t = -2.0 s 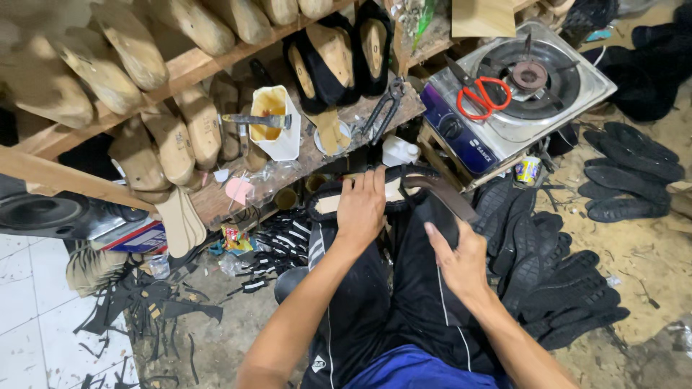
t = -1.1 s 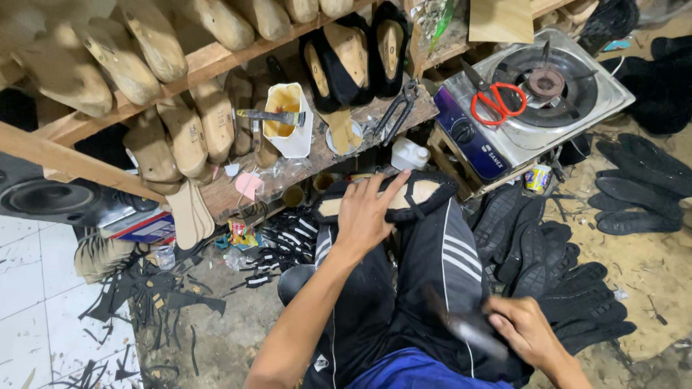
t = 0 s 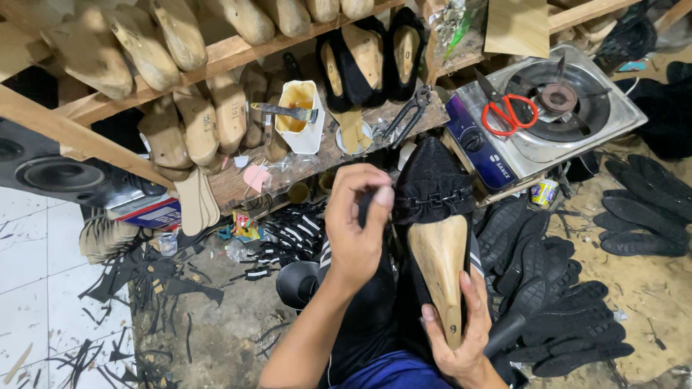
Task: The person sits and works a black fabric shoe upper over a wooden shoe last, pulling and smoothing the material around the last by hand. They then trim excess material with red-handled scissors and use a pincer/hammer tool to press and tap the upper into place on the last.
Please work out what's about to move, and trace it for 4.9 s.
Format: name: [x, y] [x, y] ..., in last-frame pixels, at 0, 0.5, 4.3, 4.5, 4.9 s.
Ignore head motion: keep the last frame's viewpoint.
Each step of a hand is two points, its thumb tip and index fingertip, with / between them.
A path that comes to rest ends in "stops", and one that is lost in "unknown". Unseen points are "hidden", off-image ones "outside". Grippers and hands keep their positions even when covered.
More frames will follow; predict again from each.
black fabric shoe on wooden last: [437, 238] [418, 239] [364, 261] [362, 283] [336, 296]
left hand: [387, 189]/[384, 175] [394, 218]/[384, 202] outside outside [245, 300]/[244, 277]
right hand: [428, 306]/[463, 274] [414, 306]/[445, 275] [361, 317]/[384, 291] [357, 338]/[383, 314] [329, 363]/[359, 336]

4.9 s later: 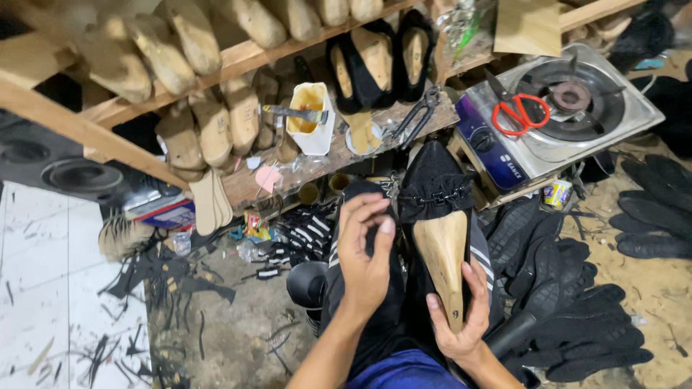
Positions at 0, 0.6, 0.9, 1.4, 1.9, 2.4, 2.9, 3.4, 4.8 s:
black fabric shoe on wooden last: [439, 236] [423, 229] [432, 227] [432, 224] [447, 228] [437, 236] [440, 241] [477, 181] [388, 106]
left hand: [389, 221]/[387, 203] [404, 211]/[401, 193] [402, 212]/[394, 191] [407, 216]/[395, 191] [366, 204]/[366, 177] [420, 257]/[402, 200] [442, 264]/[413, 205] [473, 359]/[424, 288] [384, 140]/[383, 133]
right hand: [434, 293]/[466, 265] [418, 290]/[445, 262] [428, 290]/[459, 260] [427, 289]/[456, 258] [479, 287]/[445, 247] [460, 270]/[432, 269] [460, 277]/[437, 277] [495, 286]/[477, 225] [449, 161]/[446, 152]

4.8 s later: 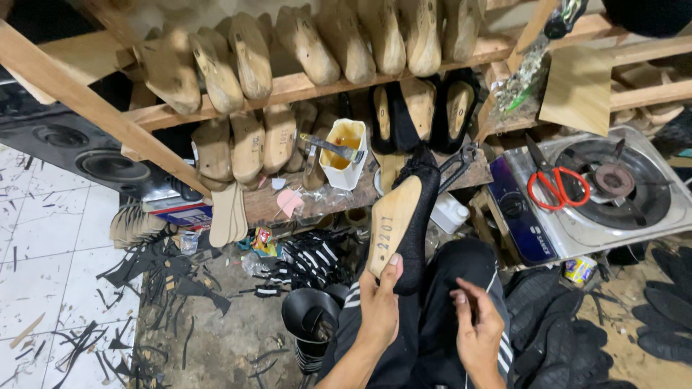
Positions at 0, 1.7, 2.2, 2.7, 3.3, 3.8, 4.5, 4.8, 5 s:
black-handled metal hammer tool: outside outside outside outside outside outside [518, 248] [511, 252] [504, 253]
right hand: [461, 296]/[459, 283] [462, 292]/[458, 284] [483, 302]/[478, 293] [471, 333]/[467, 324] outside outside [501, 257]/[522, 241] [490, 262]/[518, 240] [482, 268]/[515, 241]

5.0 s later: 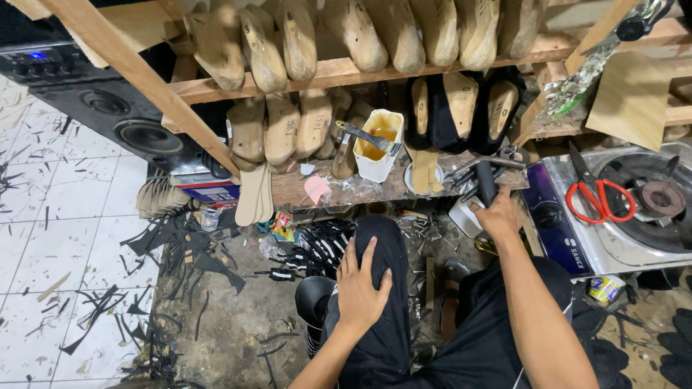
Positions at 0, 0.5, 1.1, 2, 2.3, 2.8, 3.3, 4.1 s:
black-handled metal hammer tool: [486, 180] [488, 183] [490, 196] stops
bare wooden shoe last: [263, 50] [263, 50] [263, 50] [263, 50] [259, 40] [253, 59] [266, 138] [441, 305]
left hand: [388, 272]/[371, 237] [388, 272]/[371, 238] [293, 136]/[262, 114] [249, 43]/[207, 8] [277, 40]/[256, 30] [267, 73]/[232, 50] [272, 176]/[258, 153] [388, 323]/[379, 289]
right hand: [469, 205]/[501, 184] [473, 210]/[516, 181] [532, 288]/[556, 274] [535, 295]/[557, 281] [526, 295]/[548, 280] [501, 300]/[521, 283] [482, 300]/[500, 282] [470, 333]/[472, 292]

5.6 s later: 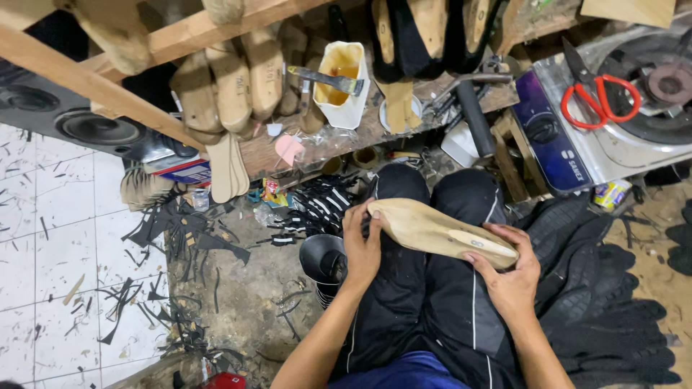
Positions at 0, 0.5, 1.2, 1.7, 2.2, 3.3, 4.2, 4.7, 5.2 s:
bare wooden shoe last: [441, 232] [435, 230] [378, 200] outside [192, 5] stops
bare wooden shoe last: [115, 37] [115, 37] [115, 37] [115, 37] hidden [407, 237] [447, 215] [441, 220] [445, 228]
left hand: [376, 214]/[373, 200] [369, 215]/[366, 202] [393, 250]/[351, 215] [198, 10]/outside unknown
right hand: [466, 254]/[492, 229] [458, 252]/[480, 226] [394, 259]/[402, 211] [438, 232]/[441, 200] [447, 238]/[446, 219] [419, 280]/[429, 207] [479, 232]/[489, 207] [471, 232]/[488, 205] [475, 240]/[493, 214]

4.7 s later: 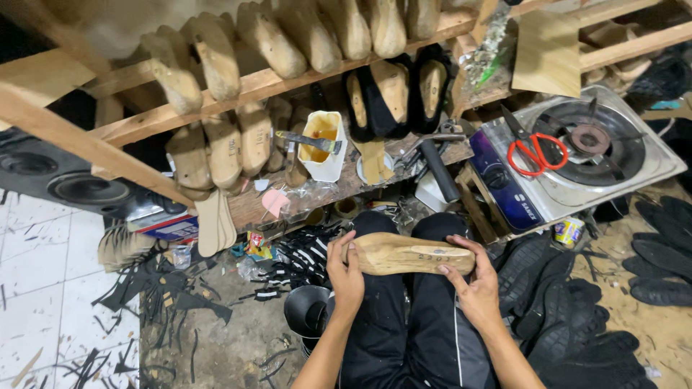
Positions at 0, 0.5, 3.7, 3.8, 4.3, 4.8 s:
bare wooden shoe last: [411, 255] [414, 262] [432, 271] [432, 276] [436, 300] [495, 302]
black rubber shoe sole: hidden hidden [49, 167] [132, 215] [351, 289] [425, 259]
left hand: [351, 246]/[354, 233] [353, 251]/[357, 239] [59, 116]/outside [175, 261]/[131, 166] [309, 298]/[342, 247] [430, 269]/[469, 251]
right hand: [442, 267]/[455, 239] [446, 274]/[460, 247] [470, 280]/[480, 255] [470, 284]/[473, 260] [447, 323]/[442, 288] [499, 353]/[502, 299]

